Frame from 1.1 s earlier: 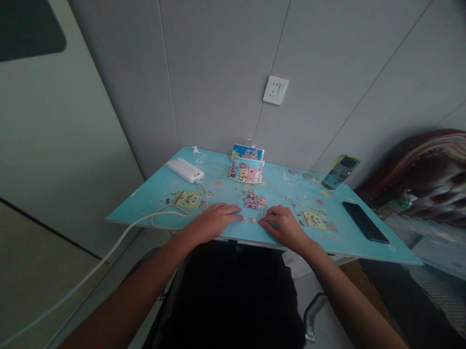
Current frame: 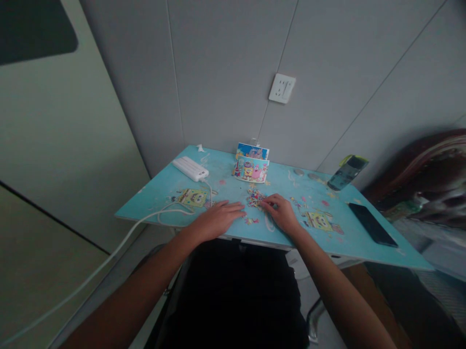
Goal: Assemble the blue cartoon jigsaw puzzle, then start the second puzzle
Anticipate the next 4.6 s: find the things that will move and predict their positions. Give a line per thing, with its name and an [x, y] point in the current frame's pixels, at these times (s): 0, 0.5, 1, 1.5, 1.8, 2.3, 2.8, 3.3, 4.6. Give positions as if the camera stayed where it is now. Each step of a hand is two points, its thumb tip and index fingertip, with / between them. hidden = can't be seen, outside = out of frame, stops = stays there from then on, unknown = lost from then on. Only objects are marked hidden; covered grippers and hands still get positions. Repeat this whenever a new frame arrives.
small jigsaw puzzle piece: [259, 203] [264, 200] [255, 210] [251, 216] [251, 216] [251, 216] [251, 216] [251, 216] hidden
right hand: [263, 203]/[261, 204] [267, 201]/[265, 201] [259, 214]/[252, 213] [265, 215]/[256, 210] [267, 214]/[256, 207] [266, 213]/[257, 208] [265, 215]/[259, 210] [273, 211]/[266, 208] [281, 200]/[280, 205]

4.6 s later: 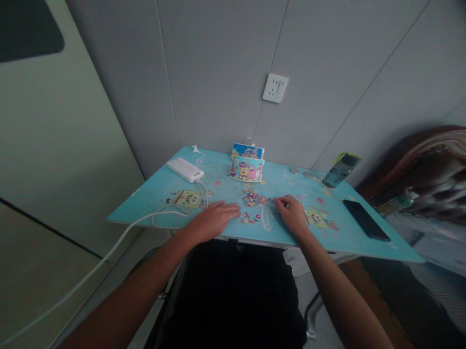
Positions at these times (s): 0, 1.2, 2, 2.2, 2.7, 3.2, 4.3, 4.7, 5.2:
small jigsaw puzzle piece: hidden [261, 200] [272, 195] [280, 190] [284, 193] hidden hidden hidden hidden
small jigsaw puzzle piece: hidden hidden hidden hidden hidden [266, 199] [298, 192] [296, 195] hidden
right hand: [276, 198]/[276, 203] [265, 201]/[264, 199] [274, 194]/[274, 197] [283, 190]/[283, 194] [283, 193]/[283, 194] [268, 198]/[268, 199] [299, 191]/[301, 191] [296, 193]/[296, 193] [269, 204]/[269, 203]

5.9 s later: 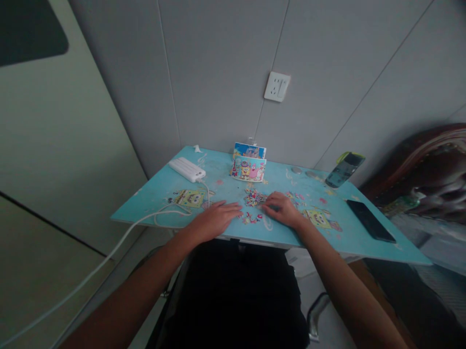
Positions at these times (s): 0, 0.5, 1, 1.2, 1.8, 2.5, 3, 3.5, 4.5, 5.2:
small jigsaw puzzle piece: hidden hidden [264, 204] [264, 203] [281, 191] [298, 197] hidden hidden hidden hidden
right hand: [264, 208]/[263, 210] [270, 202]/[268, 204] [265, 207]/[264, 205] [266, 207]/[265, 205] [284, 193]/[283, 193] [300, 196]/[301, 197] [264, 201]/[262, 198] [262, 204]/[260, 202] [295, 194]/[295, 196] [284, 194]/[280, 188]

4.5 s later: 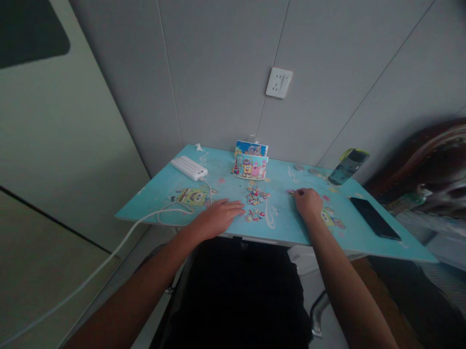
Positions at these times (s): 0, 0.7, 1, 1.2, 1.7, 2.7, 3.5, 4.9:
small jigsaw puzzle piece: hidden hidden hidden [255, 194] [261, 191] [265, 191] [248, 205] hidden
right hand: [297, 192]/[297, 193] [286, 191]/[282, 186] [259, 194]/[257, 190] [256, 195]/[255, 193] [263, 190]/[263, 193] [267, 192]/[264, 191] [250, 209]/[248, 206] [267, 188]/[263, 189]

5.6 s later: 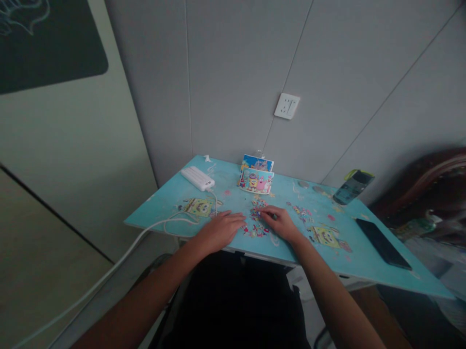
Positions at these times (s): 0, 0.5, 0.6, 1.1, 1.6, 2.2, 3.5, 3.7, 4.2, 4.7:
right hand: [261, 215]/[256, 211] [258, 217]/[253, 213] [263, 211]/[259, 209] [256, 219]/[252, 215] [255, 220]/[250, 214] [278, 202]/[274, 201] [272, 211]/[270, 207] [268, 214]/[265, 207] [265, 219]/[263, 215] [293, 203]/[291, 203]

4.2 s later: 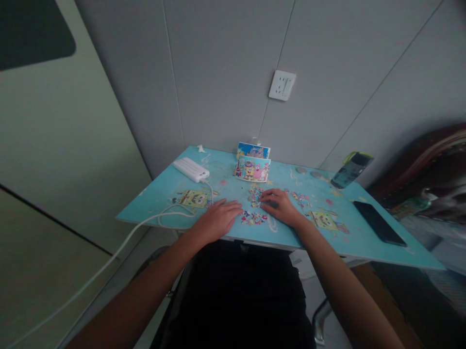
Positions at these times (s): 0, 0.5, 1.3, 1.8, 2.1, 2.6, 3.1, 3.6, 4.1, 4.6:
small jigsaw puzzle piece: hidden hidden [261, 195] [270, 191] [267, 194] [265, 197] [267, 207] hidden hidden hidden
right hand: [263, 206]/[260, 203] [291, 189]/[289, 189] [264, 198]/[262, 195] [272, 191]/[268, 192] [270, 195]/[267, 193] [269, 199]/[266, 198] [270, 211]/[266, 209] [261, 218]/[257, 212] [262, 215]/[263, 216] [263, 214]/[261, 215]

